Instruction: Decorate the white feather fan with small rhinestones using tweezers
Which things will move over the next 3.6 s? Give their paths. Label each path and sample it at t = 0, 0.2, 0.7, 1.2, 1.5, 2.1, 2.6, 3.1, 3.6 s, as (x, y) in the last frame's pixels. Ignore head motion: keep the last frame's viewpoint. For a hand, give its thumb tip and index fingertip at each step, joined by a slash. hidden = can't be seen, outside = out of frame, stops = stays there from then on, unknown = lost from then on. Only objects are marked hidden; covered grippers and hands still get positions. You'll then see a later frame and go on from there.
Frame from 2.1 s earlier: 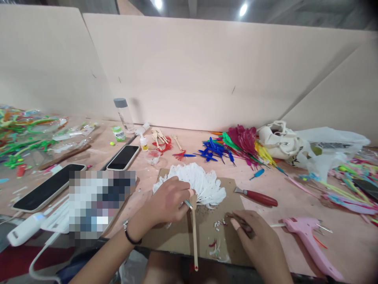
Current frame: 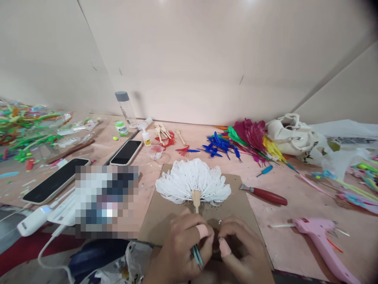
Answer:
teal-handled tweezers: (197, 254) (193, 252) (197, 249) (200, 247) (204, 245) (214, 229) (219, 235) (209, 231) hidden
small silver rhinestone: hidden hidden hidden (216, 231) (220, 232) (229, 233) (224, 237) (225, 242) (224, 241)
left hand: (208, 232)/(214, 242) (207, 231)/(212, 241) (210, 233)/(216, 245) (214, 233)/(216, 243) (213, 232)/(220, 230) (210, 229)/(220, 232) (216, 233)/(227, 226) (218, 235)/(231, 228) (219, 239)/(229, 230)
right hand: (221, 237)/(223, 247) (223, 234)/(224, 242) (220, 236)/(221, 241) (219, 239)/(216, 238) (233, 236)/(232, 240) (232, 233)/(231, 239) (227, 236)/(225, 240) (228, 241)/(225, 246) (226, 241)/(224, 245)

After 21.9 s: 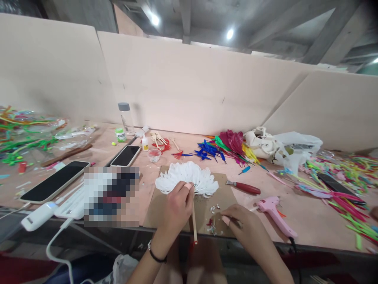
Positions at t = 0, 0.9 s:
left hand: (192, 187)/(196, 191) (208, 207)/(207, 208)
right hand: (227, 216)/(219, 217) (218, 207)/(216, 210)

